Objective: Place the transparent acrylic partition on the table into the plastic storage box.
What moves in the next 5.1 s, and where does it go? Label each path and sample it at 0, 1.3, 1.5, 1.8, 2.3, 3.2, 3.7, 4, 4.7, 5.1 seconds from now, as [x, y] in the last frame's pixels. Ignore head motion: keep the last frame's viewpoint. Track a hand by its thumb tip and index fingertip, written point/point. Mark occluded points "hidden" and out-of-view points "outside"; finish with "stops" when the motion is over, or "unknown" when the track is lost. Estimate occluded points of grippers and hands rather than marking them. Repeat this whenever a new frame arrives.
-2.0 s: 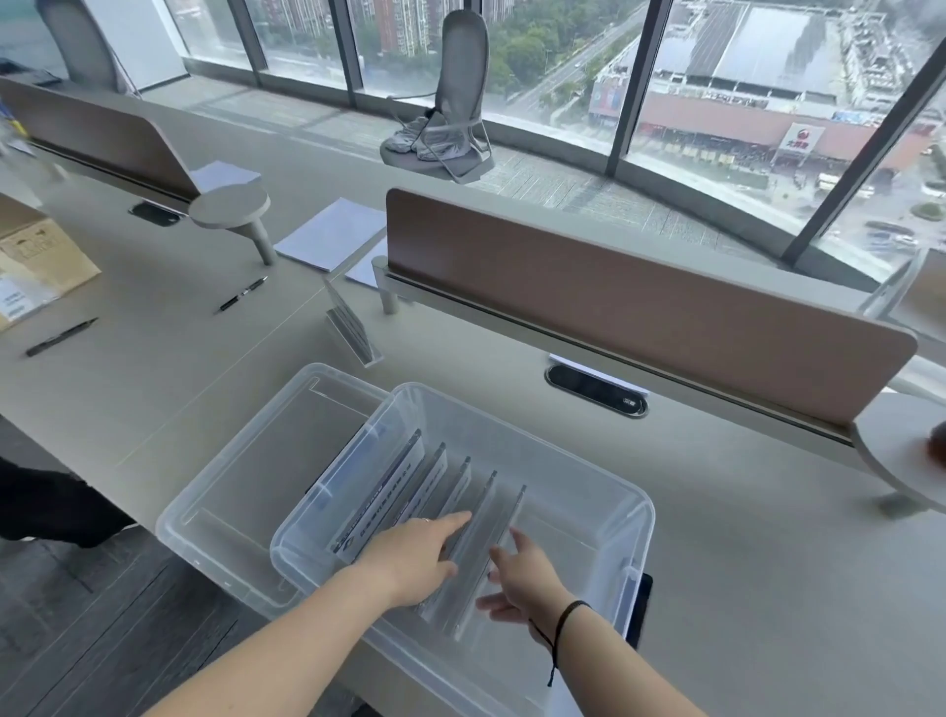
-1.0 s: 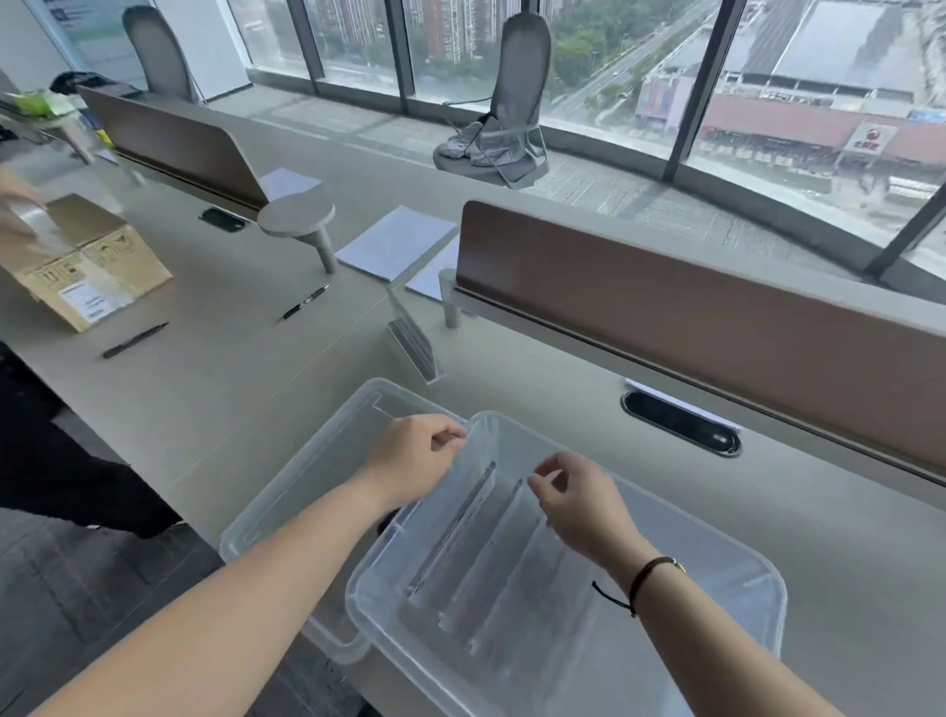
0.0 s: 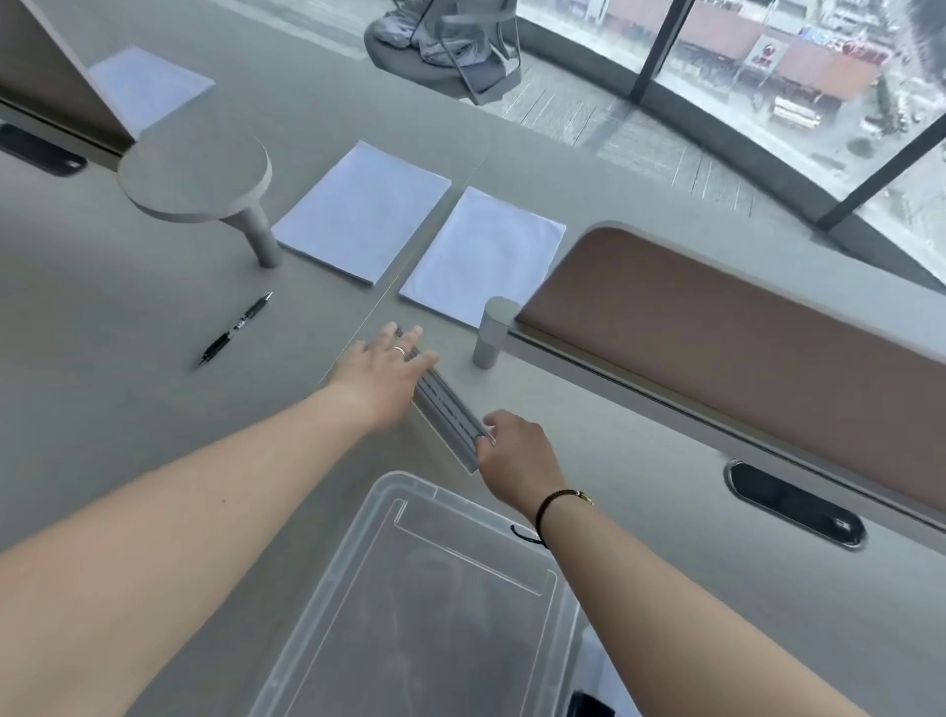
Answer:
clear acrylic partition with printed label: [440, 404] outside outside outside outside outside outside outside outside outside
left hand: [393, 378]/[431, 347] outside outside outside outside outside outside outside stops
right hand: [484, 439]/[484, 440] outside outside outside outside outside outside outside outside outside

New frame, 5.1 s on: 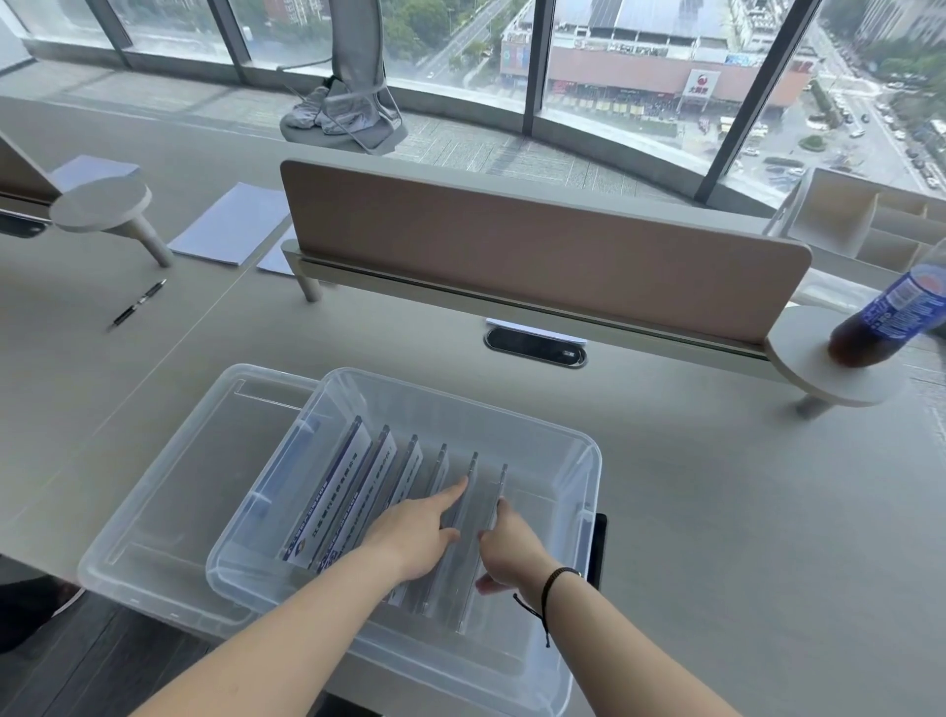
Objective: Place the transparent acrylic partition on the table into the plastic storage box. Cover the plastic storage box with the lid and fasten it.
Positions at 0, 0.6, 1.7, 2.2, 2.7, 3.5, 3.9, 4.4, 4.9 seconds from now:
clear plastic storage box lid: [214, 495] [214, 495] [214, 495] [214, 495] [214, 495] [240, 502] [211, 469] [177, 410] [344, 472]
left hand: [461, 524]/[468, 469] [458, 526]/[466, 474] [398, 503]/[401, 492] [231, 466]/[242, 476] [157, 407]/[165, 413] [188, 414]/[176, 429] [157, 379]/[145, 390] [187, 273]/[182, 281] [412, 327]/[402, 329]
right hand: [483, 535]/[483, 511] [482, 542]/[499, 505] [434, 482]/[451, 442] [311, 470]/[333, 431] [243, 377]/[261, 377] [308, 378]/[306, 379] [275, 356]/[285, 359] [296, 296]/[320, 309] [503, 436]/[517, 470]

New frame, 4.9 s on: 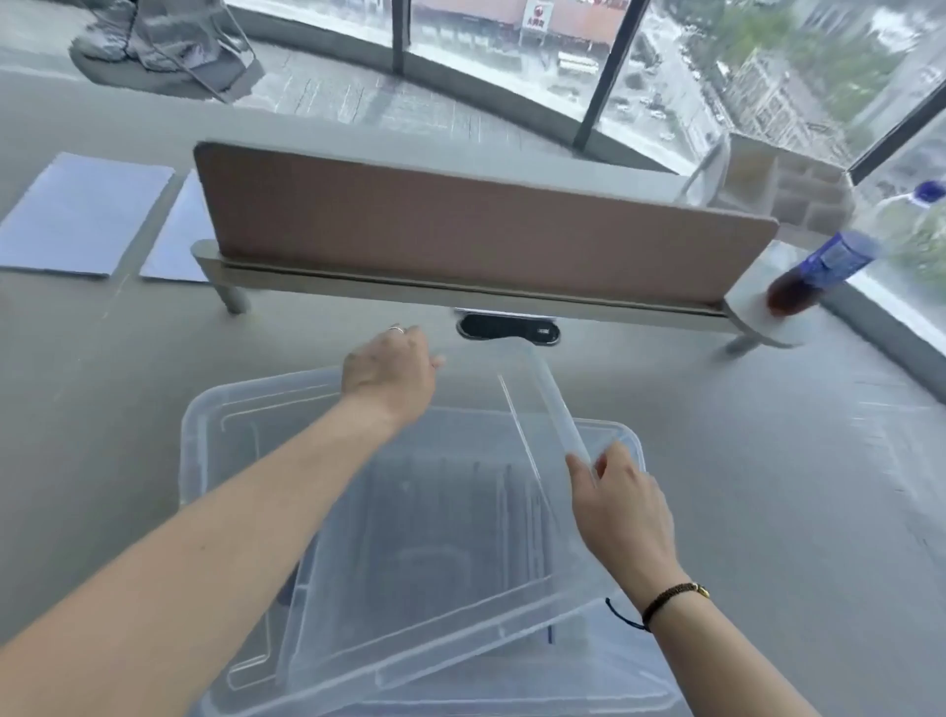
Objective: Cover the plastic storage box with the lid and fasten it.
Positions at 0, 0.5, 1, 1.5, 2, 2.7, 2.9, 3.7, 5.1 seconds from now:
clear plastic storage box lid: [392, 525] [475, 552] [489, 554] [498, 550] [487, 537] [484, 525] stops
left hand: [436, 347]/[417, 349] [537, 405]/[518, 408] [547, 415]/[530, 411] [418, 456]/[392, 410] [343, 456]/[302, 445] [342, 437]/[291, 469] [341, 434]/[307, 473] [329, 444]/[308, 468] [484, 494]/[454, 427]
right hand: [578, 453]/[600, 485] [666, 543]/[688, 581] [659, 531]/[675, 569] [642, 488]/[648, 523] [634, 467]/[636, 499] [626, 456]/[631, 501] [632, 461]/[658, 491] [629, 465]/[630, 493] [511, 488]/[515, 444]

